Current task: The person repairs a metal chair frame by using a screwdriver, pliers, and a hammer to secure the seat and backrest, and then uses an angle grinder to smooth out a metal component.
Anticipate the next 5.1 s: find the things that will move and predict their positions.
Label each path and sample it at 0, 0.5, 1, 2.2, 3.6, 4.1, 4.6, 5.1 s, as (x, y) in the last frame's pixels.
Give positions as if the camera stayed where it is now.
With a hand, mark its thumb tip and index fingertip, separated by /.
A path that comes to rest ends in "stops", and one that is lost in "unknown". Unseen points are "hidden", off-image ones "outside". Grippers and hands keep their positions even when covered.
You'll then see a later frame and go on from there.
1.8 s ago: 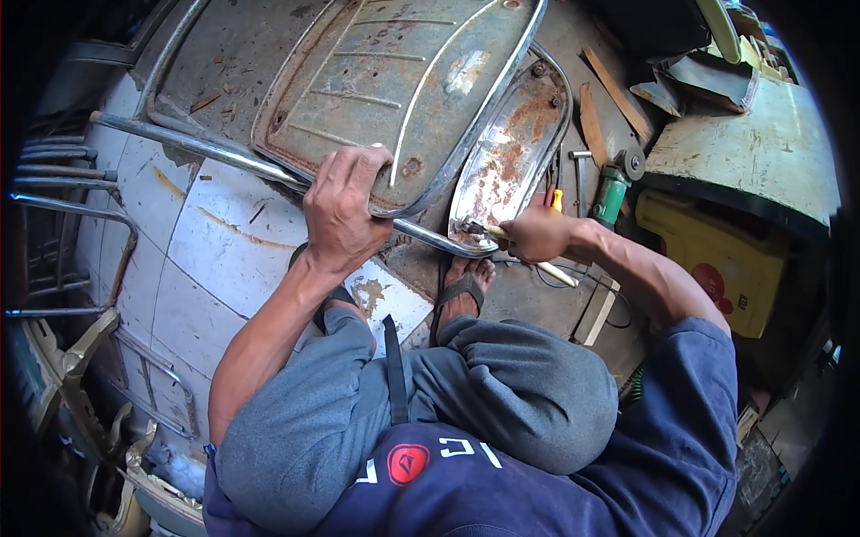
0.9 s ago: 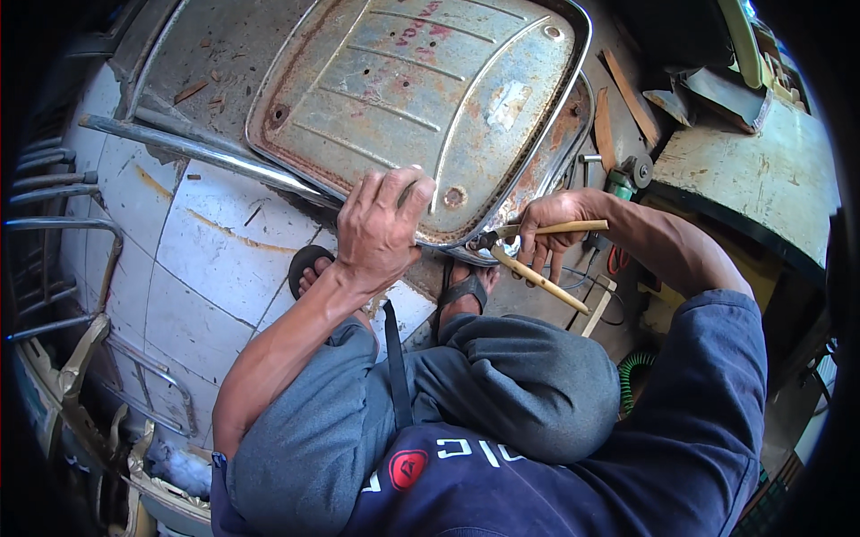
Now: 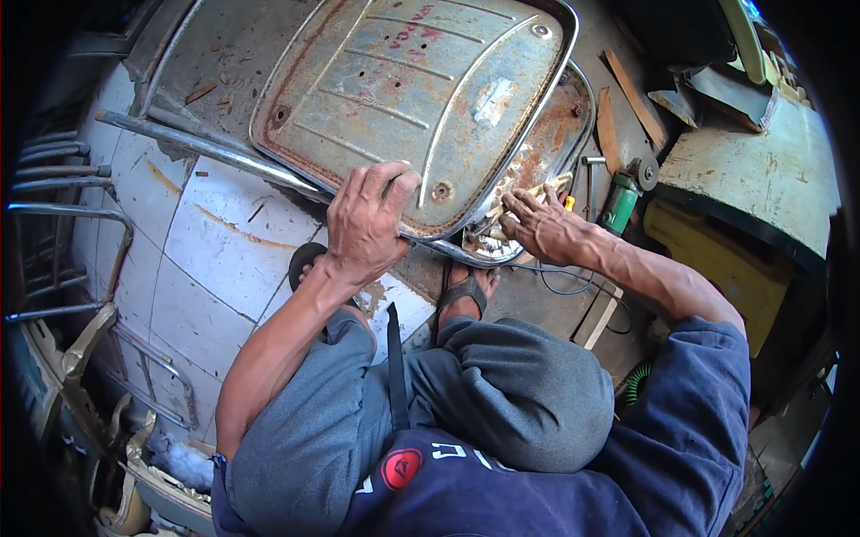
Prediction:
pincer pliers with pale yellow handles: (521, 208) (510, 184) (536, 183) (527, 195) (544, 232) (542, 222) (532, 200) (513, 239)
left hand: (397, 221)/(415, 177) (408, 217)/(415, 176) (414, 216)/(419, 175) (407, 212)/(421, 176) (403, 205)/(421, 181) (398, 205)/(418, 184) (394, 209)/(415, 185) (394, 227)/(405, 195)
right hand: (516, 235)/(505, 215) (515, 231)/(494, 218) (512, 209)/(504, 199) (498, 226)/(488, 201) (524, 247)/(526, 223) (515, 217)/(525, 207) (528, 207)/(530, 205) (529, 248)/(516, 231)

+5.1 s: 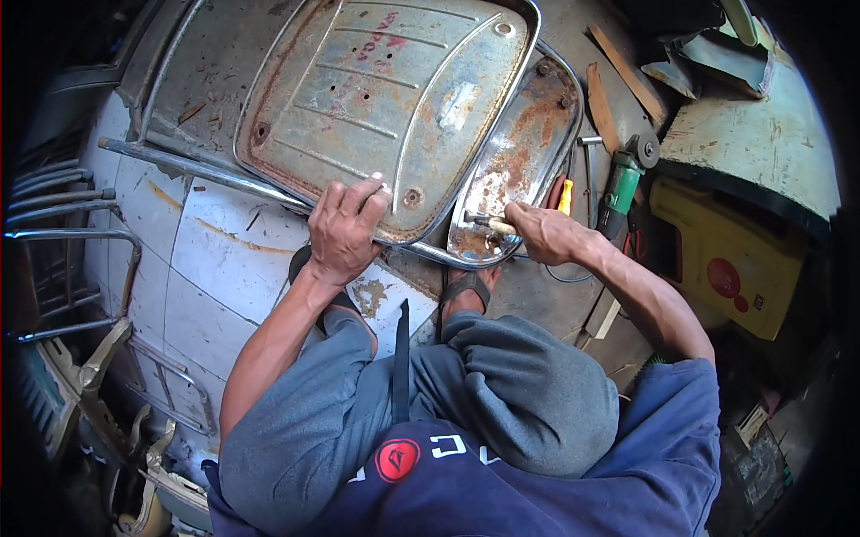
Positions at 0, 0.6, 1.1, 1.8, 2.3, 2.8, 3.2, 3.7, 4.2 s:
rusty metal folding chair: (368, 107) (362, 104) (375, 98) (368, 100) (329, 81) (335, 82) (325, 85) (328, 85) (355, 63)
pincer pliers with pale yellow handles: (511, 228) (498, 177) (516, 198) (520, 207) (477, 171) (484, 163) (473, 164) (479, 166) (484, 286)
left hand: (383, 224)/(388, 192) (379, 217)/(388, 189) (397, 200)/(407, 189) (396, 193)/(409, 181) (335, 163)/(354, 142) (339, 168)/(361, 143) (338, 166)/(353, 146) (339, 164)/(357, 142) (364, 147)/(379, 129)
right hand: (527, 237)/(514, 220) (489, 209)/(474, 192) (489, 201)/(502, 209) (504, 222)/(502, 202) (463, 189)/(453, 181) (465, 182)/(460, 172) (448, 187)/(449, 162) (464, 184)/(470, 180) (468, 257)/(493, 236)

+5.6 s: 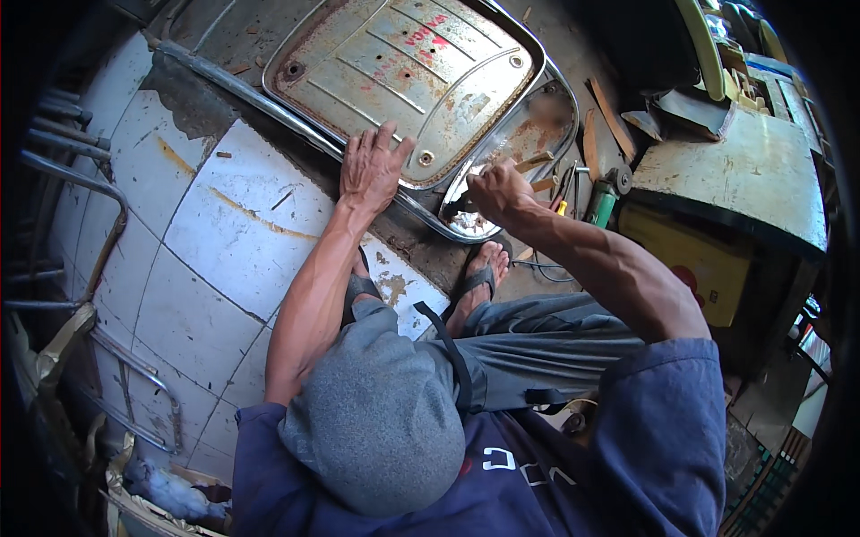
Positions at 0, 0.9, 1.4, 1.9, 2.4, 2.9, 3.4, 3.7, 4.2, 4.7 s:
pincer pliers with pale yellow handles: (503, 188) (507, 223) (467, 270) (440, 276) (486, 275) (496, 246) (506, 214) (516, 207) (509, 238) (471, 252)
left hand: (389, 156)/(411, 140) (399, 161)/(413, 147) (382, 175)/(413, 149) (370, 176)/(418, 143) (386, 151)/(424, 123) (383, 155)/(422, 123) (386, 156)/(426, 124) (408, 153)/(433, 127) (400, 163)/(441, 130) (424, 193)/(425, 150)
right hand: (474, 196)/(485, 193) (485, 233)/(498, 243) (446, 271)/(454, 281) (428, 275)/(434, 284) (478, 285)/(482, 261) (482, 236)/(479, 253) (485, 223)/(494, 230) (502, 221)/(515, 227) (483, 243)/(491, 253) (449, 256)/(457, 265)

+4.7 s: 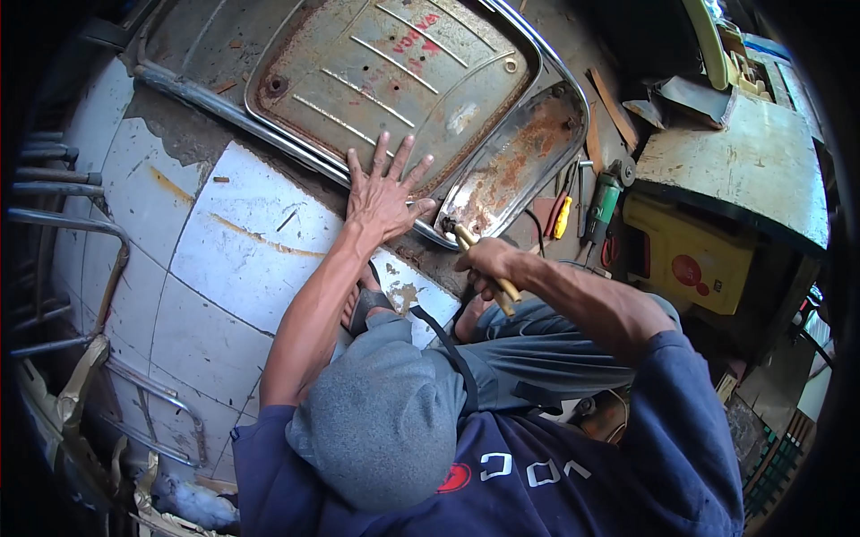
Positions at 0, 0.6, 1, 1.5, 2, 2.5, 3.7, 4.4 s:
pincer pliers with pale yellow handles: (481, 258) (482, 268) (508, 248) (500, 234) (501, 217) (496, 271) (505, 212) (507, 214)
right hand: (460, 263)/(468, 271) (479, 279)/(488, 254) (514, 249)/(508, 242) (482, 230)/(488, 252) (484, 229)/(498, 240) (481, 281)/(491, 274) (496, 215)/(504, 228) (485, 219)/(495, 242)

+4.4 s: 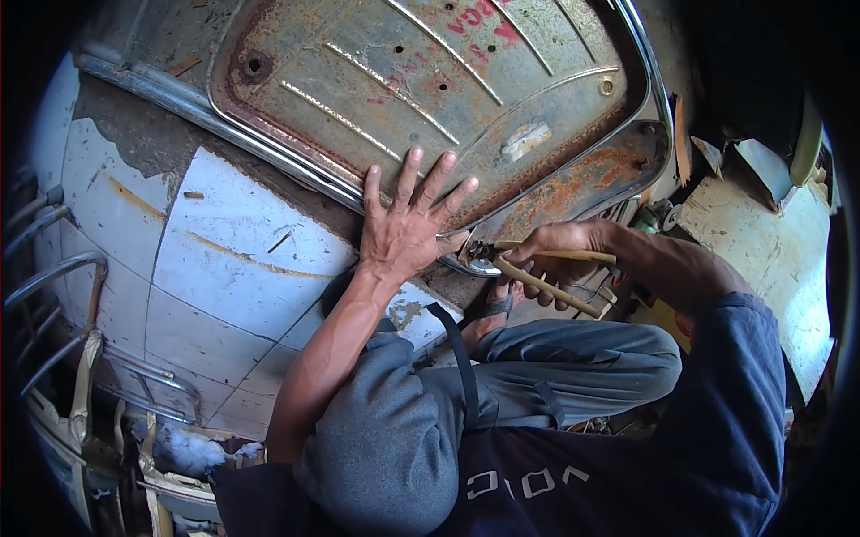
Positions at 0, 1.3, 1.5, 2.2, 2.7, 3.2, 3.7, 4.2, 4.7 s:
rusty metal folding chair: (411, 78) (438, 65) (443, 65) (451, 64) (431, 43) (410, 43) (432, 40) (435, 56) (437, 54)
pincer pliers with pale yellow handles: (537, 268) (449, 280) (450, 280) (441, 270) (447, 268) (514, 282) (555, 255) (509, 252) (496, 267)
left hand: (465, 237)/(478, 183) (476, 192)/(500, 155) (523, 131)/(564, 97) (528, 121)/(566, 84) (516, 91)/(532, 52) (507, 77)/(522, 36) (504, 84)/(519, 41) (422, 208)/(397, 199) (438, 187)/(410, 183)
right hand: (512, 271)/(515, 293) (447, 284)/(441, 293) (446, 284)/(439, 299) (442, 281)/(445, 280) (443, 278)/(460, 269) (519, 292)/(513, 282) (549, 277)/(558, 274) (517, 303)/(523, 281) (520, 297)/(528, 293)

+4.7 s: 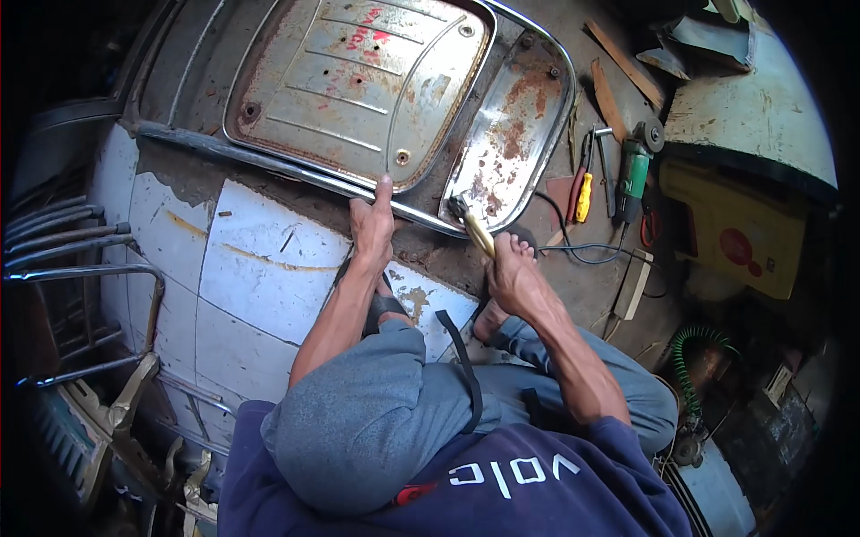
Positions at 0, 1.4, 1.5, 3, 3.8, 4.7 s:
rusty metal folding chair: (352, 83) (336, 84) (342, 81) (325, 92) (321, 93) (309, 103)
pincer pliers with pale yellow handles: (482, 239) (557, 189) stops
small metal hammer: (603, 166) (520, 185) (480, 207) (437, 230) (478, 197) (453, 229)
left hand: (388, 174)/(381, 189) (349, 172)/(337, 172) (348, 170)/(336, 172) (340, 176)/(324, 187) (341, 179)/(322, 194) (374, 203)/(368, 196)
right hand: (494, 244)/(505, 241) (547, 203)/(557, 185) (512, 220)/(524, 197) (465, 249)/(472, 235) (491, 232)/(491, 226) (479, 255)/(484, 237)

